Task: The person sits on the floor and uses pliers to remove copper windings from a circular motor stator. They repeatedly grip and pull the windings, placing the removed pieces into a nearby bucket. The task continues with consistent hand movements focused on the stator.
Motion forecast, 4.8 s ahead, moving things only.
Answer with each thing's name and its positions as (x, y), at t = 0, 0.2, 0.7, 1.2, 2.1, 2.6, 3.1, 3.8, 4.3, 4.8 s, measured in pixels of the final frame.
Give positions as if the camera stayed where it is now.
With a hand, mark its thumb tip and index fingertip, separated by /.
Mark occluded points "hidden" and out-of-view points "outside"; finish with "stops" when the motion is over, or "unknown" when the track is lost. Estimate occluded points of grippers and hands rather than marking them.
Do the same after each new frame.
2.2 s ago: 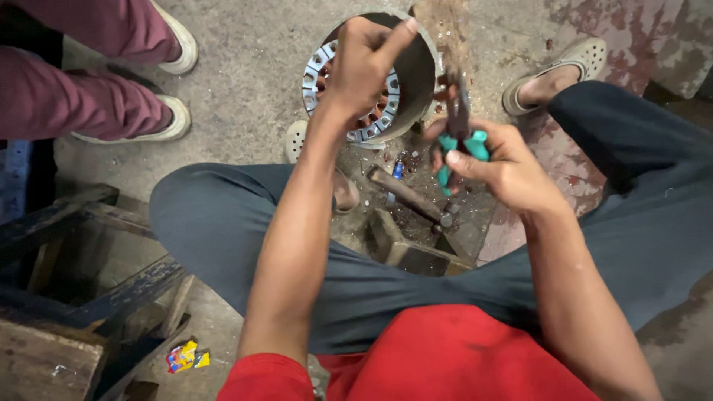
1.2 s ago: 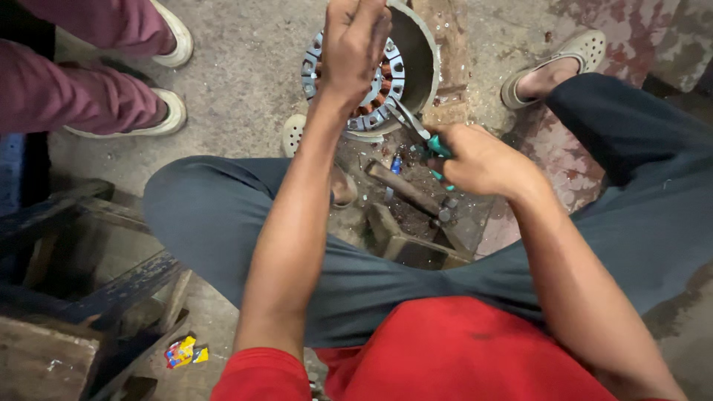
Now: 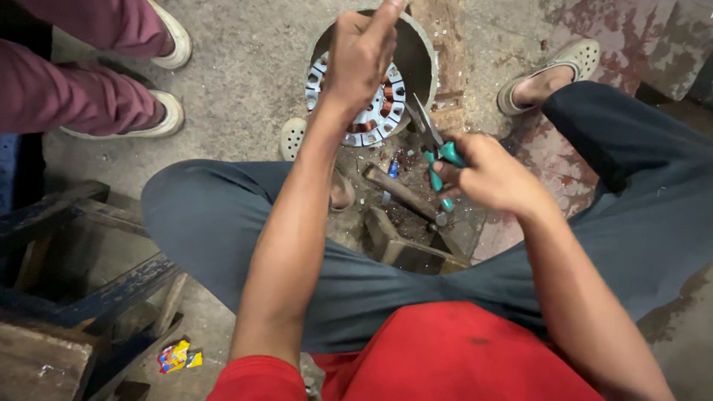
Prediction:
round motor stator with copper windings: (355, 97) (358, 98) (364, 97) (379, 103) (355, 87) (357, 91) (359, 92) (368, 93) (372, 94) (374, 93)
needle-nose pliers with teal handles: (437, 147) (437, 146) (435, 139) (439, 149) (441, 132) (437, 132) (433, 133) (435, 145) (430, 151) (421, 149)
left hand: (392, 2)/(372, 64) (401, 8)/(376, 66) (401, 7)/(379, 69) (378, 1)/(366, 59) outside/(366, 58) (403, 5)/(370, 70) (415, 16)/(384, 80) (424, 18)/(394, 78) (434, 36)/(405, 88) (428, 25)/(407, 78)
right hand: (435, 167)/(432, 159) (449, 167)/(437, 149) (450, 160)/(439, 131) (433, 161)/(438, 150) (444, 152)/(440, 123) (454, 152)/(433, 123) (461, 154)/(444, 135) (442, 164)/(437, 140) (418, 188)/(414, 141) (425, 179)/(429, 132)

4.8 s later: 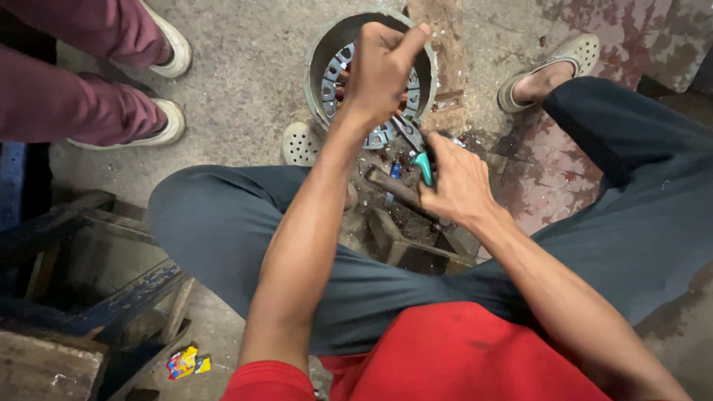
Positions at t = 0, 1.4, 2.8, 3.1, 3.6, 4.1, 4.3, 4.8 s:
round motor stator with copper windings: (371, 97) (373, 103) (394, 127) (401, 135) (402, 119) (401, 130) (384, 131) (370, 101)
needle-nose pliers with teal handles: (420, 151) (432, 149) (460, 140) (475, 129) (455, 175) (437, 202) (439, 182) (469, 168)
left hand: (424, 27)/(405, 81) (426, 33)/(416, 67) (436, 40)/(419, 85) (424, 40)/(405, 73) (450, 76)/(423, 108) (457, 87)/(433, 123) (444, 65)/(419, 97) (414, 52)/(395, 84)
right hand: (425, 181)/(428, 134) (442, 185)/(439, 142) (479, 189)/(468, 129) (501, 131)/(468, 116) (454, 211)/(470, 184) (431, 243)/(415, 222) (443, 215)/(448, 184) (464, 196)/(444, 180)

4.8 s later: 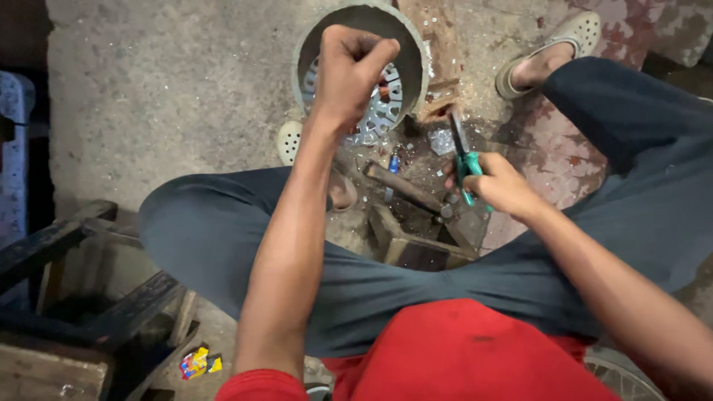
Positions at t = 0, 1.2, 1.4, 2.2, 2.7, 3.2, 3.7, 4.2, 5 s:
round motor stator with copper windings: (353, 97) (366, 113) (366, 117) (383, 90) (403, 54) (428, 72) (365, 84) (388, 106) (462, 144)
needle-nose pliers with teal handles: (465, 156) (389, 86) (388, 86) (433, 53) (423, 30) (474, 62) (443, 154) (445, 188) (501, 212)
left hand: (394, 42)/(377, 77) (343, 30)/(350, 66) (330, 31)/(335, 74) (267, 30)/(295, 66) (329, 42)/(342, 63) (427, 12)/(424, 53) (386, 6)/(388, 43) (436, 49)/(431, 78) (488, 72)/(484, 97)
right hand: (462, 186)/(440, 171) (363, 115)/(385, 72) (372, 105)/(386, 73) (384, 90)/(409, 59) (400, 71)/(433, 30) (439, 71)/(439, 71) (439, 184)/(427, 161) (444, 210)/(432, 201) (495, 223)/(500, 202)

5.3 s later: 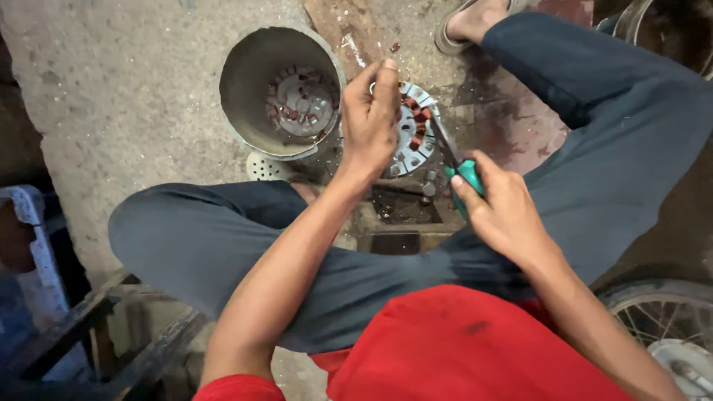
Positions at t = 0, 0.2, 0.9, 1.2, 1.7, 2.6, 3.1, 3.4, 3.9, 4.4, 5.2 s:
round motor stator with copper windings: (393, 128) (379, 132) (382, 146) (380, 135) (383, 133) (408, 158) (385, 143) (378, 139) (371, 134) (378, 124) (373, 130)
needle-nose pliers with teal handles: (458, 167) (467, 133) (487, 186) (458, 192) (457, 188) (404, 121) (476, 195) (457, 191) (450, 185) (445, 191) (440, 185)
left hand: (396, 62)/(406, 89) (401, 89)/(408, 107) (397, 82)/(400, 121) (398, 74)/(404, 113) (418, 83)/(415, 112) (448, 145)/(444, 145) (408, 79)/(401, 119) (411, 81)/(407, 116) (408, 79)/(404, 116) (421, 88)/(409, 118) (420, 89)/(411, 117)
right hand: (458, 179)/(462, 167) (453, 146)/(451, 136) (478, 200)/(471, 197) (456, 209)/(466, 210) (455, 206)/(462, 196) (434, 158)/(416, 108) (475, 209)/(470, 213) (454, 206)/(463, 208) (451, 199)/(449, 177) (445, 230)/(426, 191) (448, 218)/(425, 172)

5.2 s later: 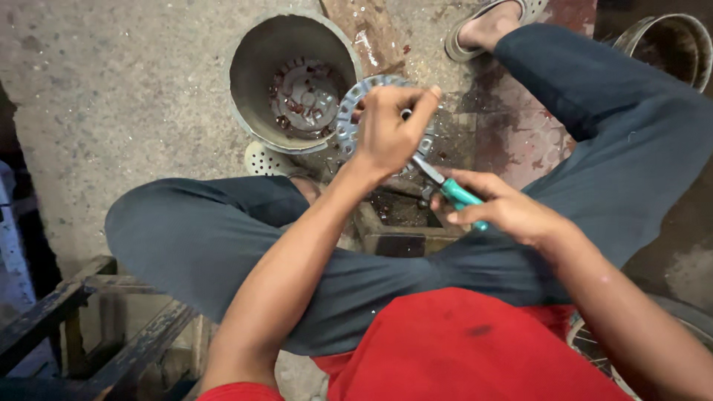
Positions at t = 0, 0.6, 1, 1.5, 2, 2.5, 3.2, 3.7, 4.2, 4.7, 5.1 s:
round motor stator with copper windings: (385, 125) (396, 136) (398, 135) (418, 128) (407, 144) (409, 149) (396, 138) (394, 135) (388, 129) (398, 137) (399, 135)
needle-nose pliers with teal handles: (446, 185) (459, 175) (470, 164) (505, 191) (540, 162) (391, 71) (471, 192) (465, 187) (458, 185) (460, 202) (464, 193)
small copper coil piece: hidden hidden hidden (469, 140) (531, 97) (260, 69) hidden hidden hidden hidden hidden
left hand: (438, 85)/(424, 114) (437, 81)/(426, 115) (436, 77)/(427, 110) (460, 105)/(451, 132) (460, 127)/(452, 129) (468, 173)/(470, 145) (441, 105)/(432, 116) (454, 120)/(438, 124) (446, 102)/(425, 121) (455, 112)/(449, 117) (456, 98)/(431, 133)
right hand: (453, 219)/(430, 171) (464, 201)/(460, 158) (483, 186)/(478, 141) (530, 220)/(486, 208) (530, 214)/(489, 159) (424, 97)/(399, 26) (473, 212)/(457, 193) (476, 210)/(459, 187) (460, 198)/(456, 174) (458, 224)/(446, 199) (465, 221)/(453, 174)

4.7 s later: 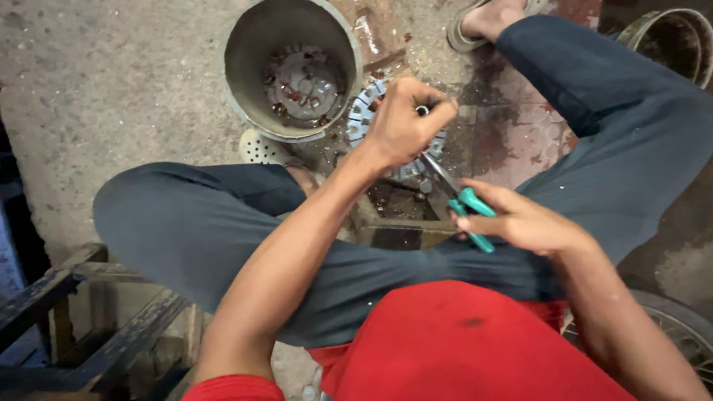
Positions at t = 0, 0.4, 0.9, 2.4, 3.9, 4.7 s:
round motor stator with copper windings: (396, 129) (397, 127) (398, 129) (412, 114) (411, 107) (468, 122)
needle-nose pliers with teal handles: (458, 197) (462, 187) (468, 176) (466, 176) (457, 184) (477, 224)
left hand: (455, 105)/(448, 109) (455, 89)/(429, 125) (458, 90)/(435, 119) (478, 108)/(458, 129) (450, 68)/(435, 111) (497, 126)/(492, 149)
right hand: (456, 219)/(444, 194) (463, 217)/(451, 168) (466, 199)/(449, 149) (461, 191)/(452, 192) (465, 224)/(450, 197) (490, 243)/(447, 230)

